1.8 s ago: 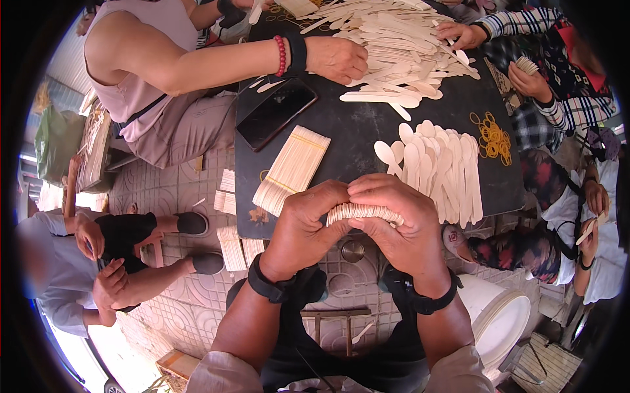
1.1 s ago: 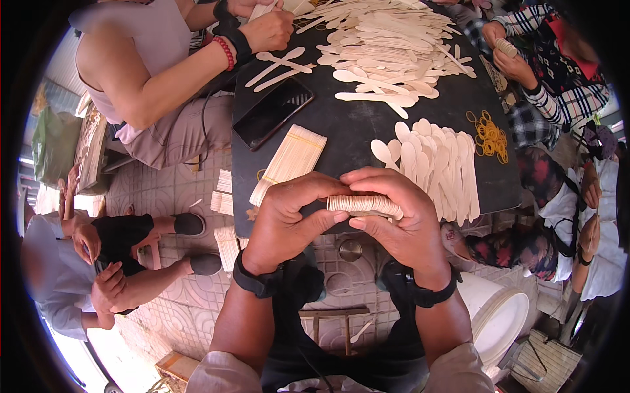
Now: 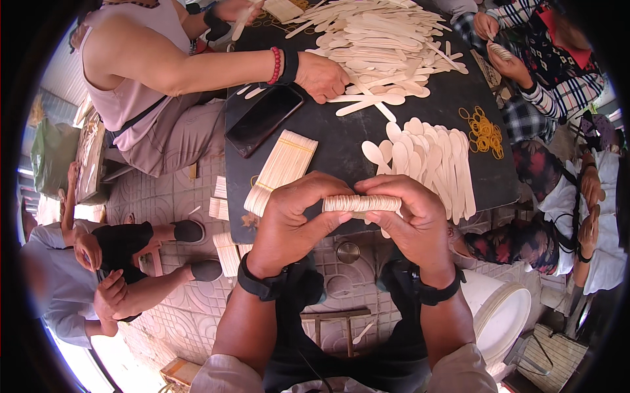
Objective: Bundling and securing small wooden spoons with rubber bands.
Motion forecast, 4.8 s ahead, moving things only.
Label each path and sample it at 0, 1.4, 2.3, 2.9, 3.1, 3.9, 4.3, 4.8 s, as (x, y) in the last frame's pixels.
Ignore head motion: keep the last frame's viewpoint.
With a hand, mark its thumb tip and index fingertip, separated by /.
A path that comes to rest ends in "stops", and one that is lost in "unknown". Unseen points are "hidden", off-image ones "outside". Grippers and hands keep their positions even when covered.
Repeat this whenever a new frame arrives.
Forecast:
rubber-banded bundle of wooden spoons: (361, 204) (359, 198) (352, 209) (367, 344) (362, 353) (357, 369) (353, 363) (369, 359)
left hand: (353, 216)/(354, 198) (353, 211)/(351, 195) (345, 230)/(349, 213) (354, 367)/(361, 349) (354, 378)/(362, 359) (355, 380)/(363, 365) (348, 369)/(358, 358) (342, 383)/(348, 369)
right hand: (369, 212)/(375, 191) (363, 214)/(369, 193) (373, 236)/(368, 219) (367, 363)/(364, 341) (362, 369)/(362, 350) (368, 386)/(361, 373) (366, 389)/(358, 371) (368, 388)/(366, 366)

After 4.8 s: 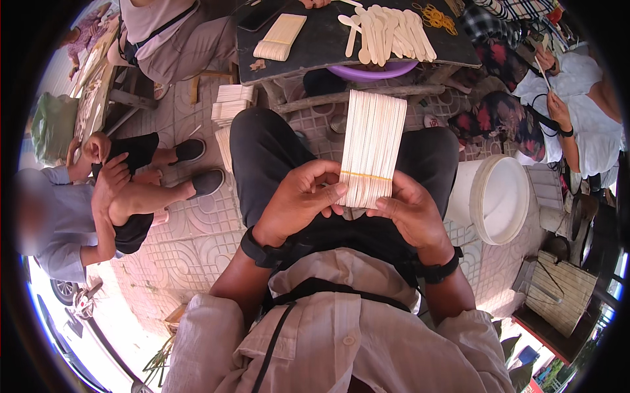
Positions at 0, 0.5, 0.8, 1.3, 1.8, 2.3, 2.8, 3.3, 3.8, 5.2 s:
rubber-banded bundle of wooden spoons: (371, 149) (364, 156) (367, 153) (341, 210) (322, 181) (263, 164) (254, 151) (240, 163) (258, 159) (251, 138)
left hand: (348, 180)/(353, 179) (341, 175)/(350, 179) (340, 174)/(349, 183) (294, 147)/(342, 173) (326, 216)/(308, 160) (265, 163)/(255, 154) (265, 148)/(249, 152) (252, 145)/(231, 152) (262, 172)/(253, 147) (258, 158)/(257, 155)
right hand: (379, 198)/(371, 173) (374, 203)/(366, 178) (376, 204)/(368, 177) (398, 188)/(383, 170) (350, 180)/(319, 165) (348, 134)/(326, 111) (449, 135)/(445, 120) (442, 144)/(438, 132) (442, 135)/(438, 125) (296, 181)/(286, 150)

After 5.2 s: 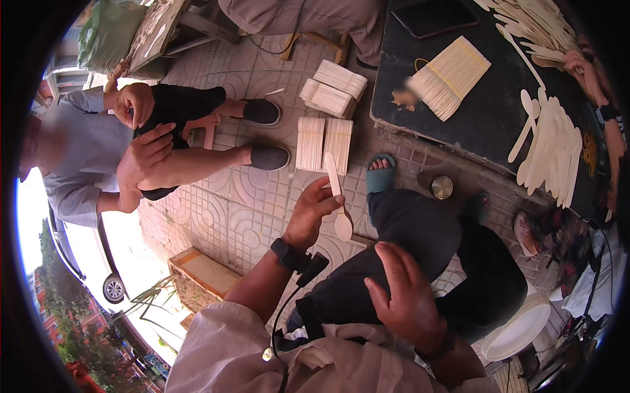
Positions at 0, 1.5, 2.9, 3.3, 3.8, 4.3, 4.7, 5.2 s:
left hand: (342, 196)/(339, 181) (346, 154)/(321, 139) (355, 161)/(328, 144) (350, 159)/(327, 144) (348, 159)/(324, 147) (344, 173)/(317, 161) (350, 158)/(323, 147) (319, 156)/(296, 146)
right hand: (377, 280)/(385, 246) (499, 237)/(502, 221) (515, 280)/(525, 269) (514, 276)/(523, 266) (515, 278)/(522, 269) stops

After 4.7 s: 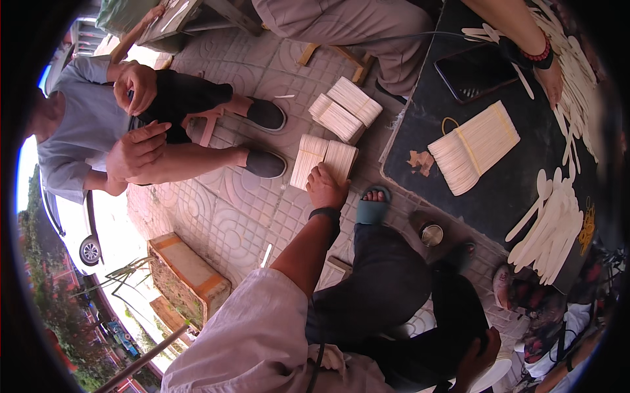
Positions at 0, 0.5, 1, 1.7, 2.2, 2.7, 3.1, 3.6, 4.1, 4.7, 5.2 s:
left hand: (349, 184)/(324, 166) (318, 174)/(296, 158) (323, 166)/(301, 155) (309, 184)/(292, 173) (315, 232)/(312, 218) (326, 273)/(330, 264) outside unknown

